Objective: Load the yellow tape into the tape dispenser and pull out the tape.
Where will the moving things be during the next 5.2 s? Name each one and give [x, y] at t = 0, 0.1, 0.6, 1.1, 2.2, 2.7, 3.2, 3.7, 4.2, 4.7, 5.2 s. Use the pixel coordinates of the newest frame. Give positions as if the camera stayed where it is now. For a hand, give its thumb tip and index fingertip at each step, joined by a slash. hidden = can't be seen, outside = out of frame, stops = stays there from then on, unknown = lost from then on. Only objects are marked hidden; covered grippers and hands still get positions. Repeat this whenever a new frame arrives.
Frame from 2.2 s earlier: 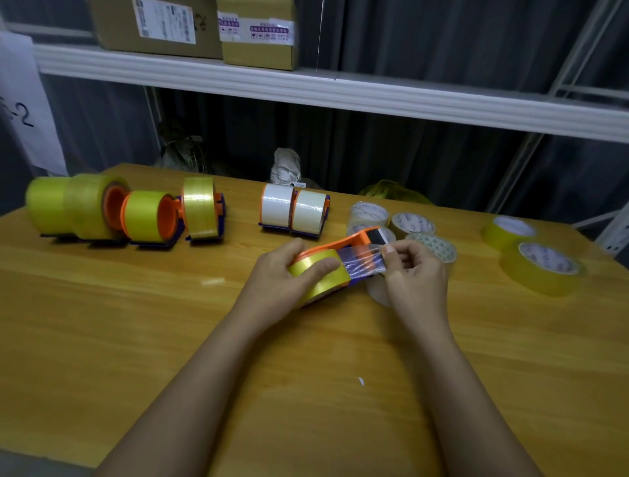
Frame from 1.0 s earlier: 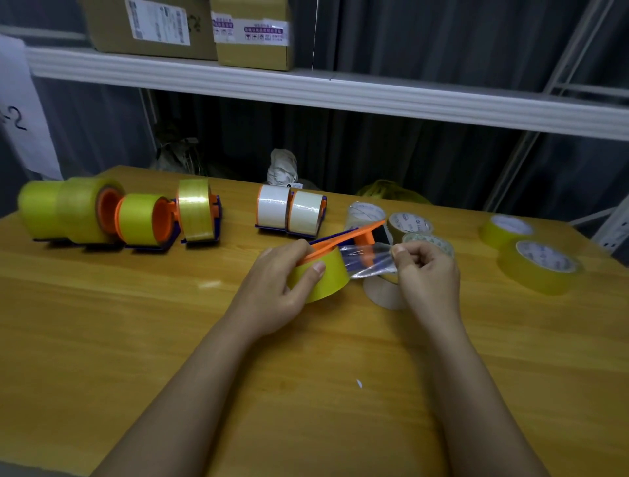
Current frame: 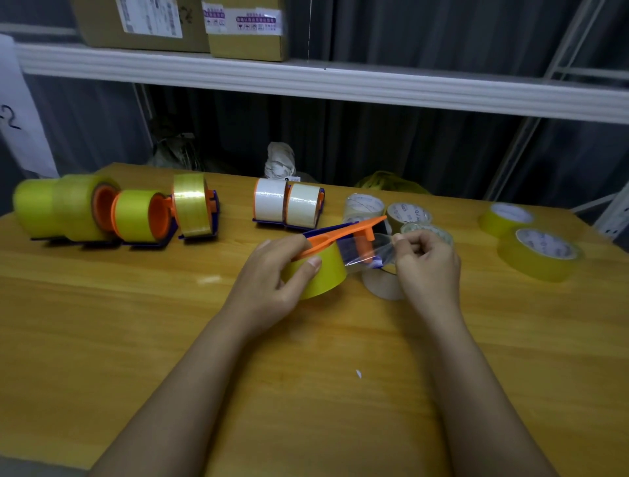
orange and blue dispenser with yellow tape: [330, 257] [329, 258] [327, 256] [326, 258] [328, 260] [323, 256] [325, 253] [315, 256] stops
left hand: [319, 257]/[315, 262] [320, 256]/[316, 264] [316, 253]/[305, 268] [313, 249]/[293, 271] [310, 244]/[299, 267] [325, 249]/[300, 259] [294, 239]/[296, 256] [305, 241]/[289, 249] [304, 241]/[288, 250] [306, 239]/[290, 247] [285, 235]/[290, 243]
right hand: [400, 232]/[395, 245] [399, 231]/[394, 243] [393, 227]/[387, 234] [390, 226]/[386, 228] [387, 229]/[382, 233] [395, 229]/[387, 234] [393, 227]/[385, 234] [377, 236]/[367, 244] [384, 230]/[361, 246] [372, 234]/[369, 244] [389, 229]/[385, 236]

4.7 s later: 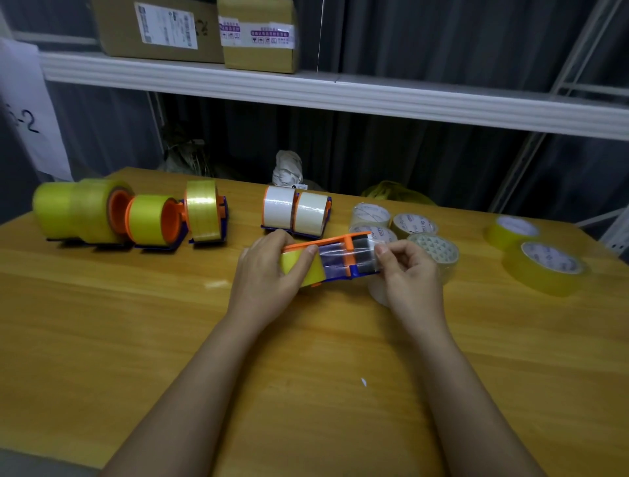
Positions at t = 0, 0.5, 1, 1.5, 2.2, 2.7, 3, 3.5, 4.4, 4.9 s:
orange and blue dispenser with yellow tape: [323, 261] [325, 259] [318, 259] [318, 255] [313, 257] [309, 255] [305, 250] [300, 244] [306, 251] [314, 253]
left hand: [315, 246]/[299, 254] [294, 242]/[299, 250] [311, 248]/[297, 249] [294, 240]/[297, 242] [290, 242]/[296, 242] [296, 238]/[293, 246] [286, 235]/[289, 241] [278, 229]/[279, 238] [286, 237]/[284, 242] [296, 241]/[295, 242]
right hand: [380, 243]/[376, 253] [396, 239]/[392, 246] [385, 240]/[380, 246] [392, 238]/[387, 242] [393, 235]/[387, 241] [386, 235]/[381, 239] [386, 231]/[402, 219] [371, 233]/[362, 233] [366, 239]/[364, 231] [377, 238]/[371, 236]

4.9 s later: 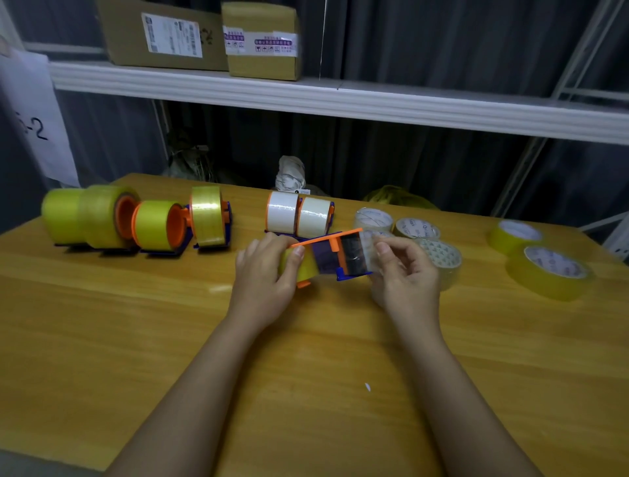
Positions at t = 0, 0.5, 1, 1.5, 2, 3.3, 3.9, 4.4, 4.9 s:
left hand: [300, 246]/[299, 247] [299, 246]/[301, 245] [297, 247]/[304, 253] [298, 241]/[299, 254] [283, 233]/[294, 260] [286, 233]/[297, 255] [291, 233]/[305, 254] [284, 227]/[308, 245] [284, 226]/[306, 247]
right hand: [380, 243]/[374, 241] [383, 247]/[380, 248] [383, 241]/[382, 240] [370, 241]/[375, 231] [364, 240]/[356, 231] [358, 243]/[351, 229] [345, 246]/[354, 223] [323, 255]/[335, 211] [318, 270]/[338, 212]

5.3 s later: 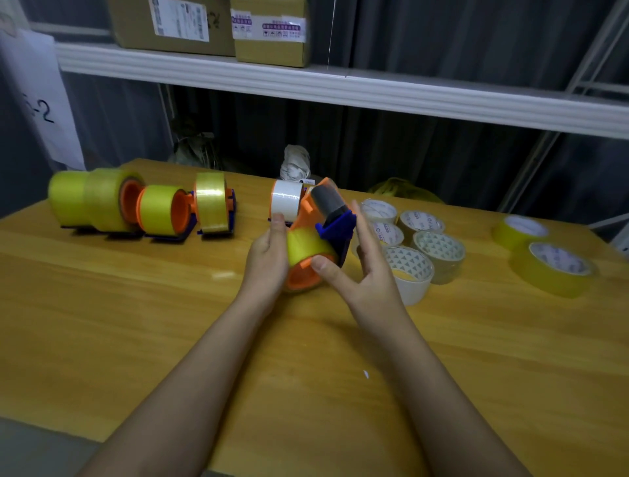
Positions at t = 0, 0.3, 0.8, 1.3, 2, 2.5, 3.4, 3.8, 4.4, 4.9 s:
orange and blue dispenser with yellow tape: [314, 239] [321, 231] [321, 228] [255, 192] [249, 185] [263, 200] [261, 212] stops
orange and blue tape dispenser: [286, 205] [286, 205] [286, 205] [286, 205] [284, 197] [300, 141] [330, 197] [330, 240] [320, 259] [313, 260]
white used-up tape roll: [286, 200] [286, 200] [286, 200] [286, 200] [280, 196] [303, 150] [319, 212] [308, 249] [301, 257] [300, 246]
left hand: [278, 208]/[304, 239] [290, 222]/[313, 232] [284, 211]/[307, 223] [238, 172]/[247, 169] [243, 143]/[249, 153] [254, 162]/[263, 172] [309, 180]/[325, 191] [299, 214]/[303, 227] [279, 209]/[294, 223] [292, 235]/[287, 206]
right hand: [309, 262]/[353, 198] [289, 281]/[359, 207] [300, 249]/[333, 212] [291, 175]/[288, 181] [279, 220]/[287, 180] [296, 179]/[311, 127] [313, 222]/[353, 167] [319, 246]/[321, 218] [328, 253]/[323, 230] [325, 252]/[324, 231]

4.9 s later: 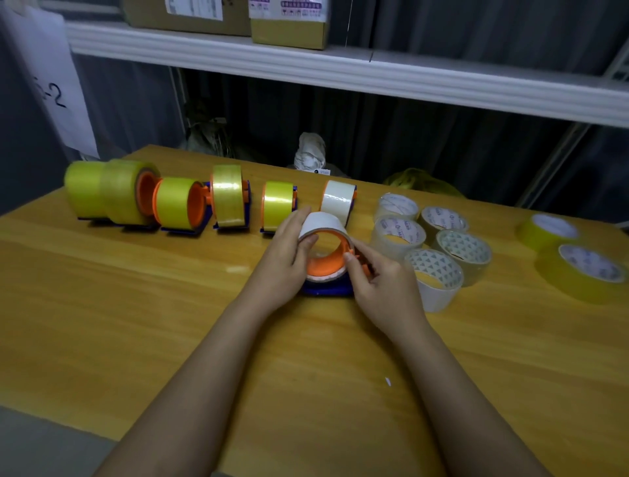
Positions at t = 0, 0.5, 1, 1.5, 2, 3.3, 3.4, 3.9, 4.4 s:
orange and blue tape dispenser: [335, 262] [344, 272] [345, 272] [346, 272] [346, 273] [345, 274] [343, 274] stops
left hand: [313, 234]/[308, 203] [318, 244]/[322, 209] [319, 247]/[319, 211] [320, 247]/[321, 210] [327, 248]/[326, 208] [309, 247]/[328, 215] [305, 247]/[324, 213] [307, 245]/[327, 209] [305, 248]/[321, 210]
right hand: [347, 253]/[347, 230] [344, 266]/[356, 219] [344, 267]/[348, 225] [349, 270]/[346, 230] [344, 274]/[348, 230] [338, 272]/[348, 237] [337, 271]/[346, 237] [337, 269]/[346, 233] [338, 265]/[341, 232]

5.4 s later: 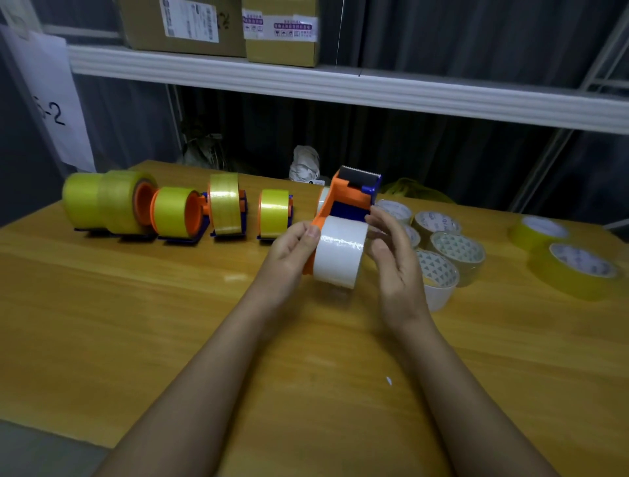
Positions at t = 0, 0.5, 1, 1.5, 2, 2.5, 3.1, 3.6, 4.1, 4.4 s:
orange and blue tape dispenser: [340, 219] [339, 219] [343, 218] [343, 215] [346, 217] [331, 211] [279, 199] [331, 191] [405, 183] [417, 181]
white used-up tape roll: [340, 252] [343, 258] [347, 261] [347, 258] [353, 260] [353, 254] [396, 246] [417, 226] [500, 233] [502, 224]
left hand: [317, 228]/[334, 234] [325, 222]/[347, 233] [321, 232]/[345, 247] [322, 231]/[345, 242] [335, 232]/[360, 240] [309, 217]/[338, 235] [255, 202]/[284, 223] [311, 185]/[333, 215] [388, 166]/[394, 207] [403, 166]/[414, 203]
right hand: [373, 239]/[368, 208] [321, 274]/[349, 218] [330, 257]/[351, 226] [330, 254]/[350, 227] [343, 243]/[354, 222] [340, 248]/[363, 215] [395, 227]/[407, 214] [392, 227]/[434, 189] [475, 233]/[515, 200] [478, 218]/[520, 198]

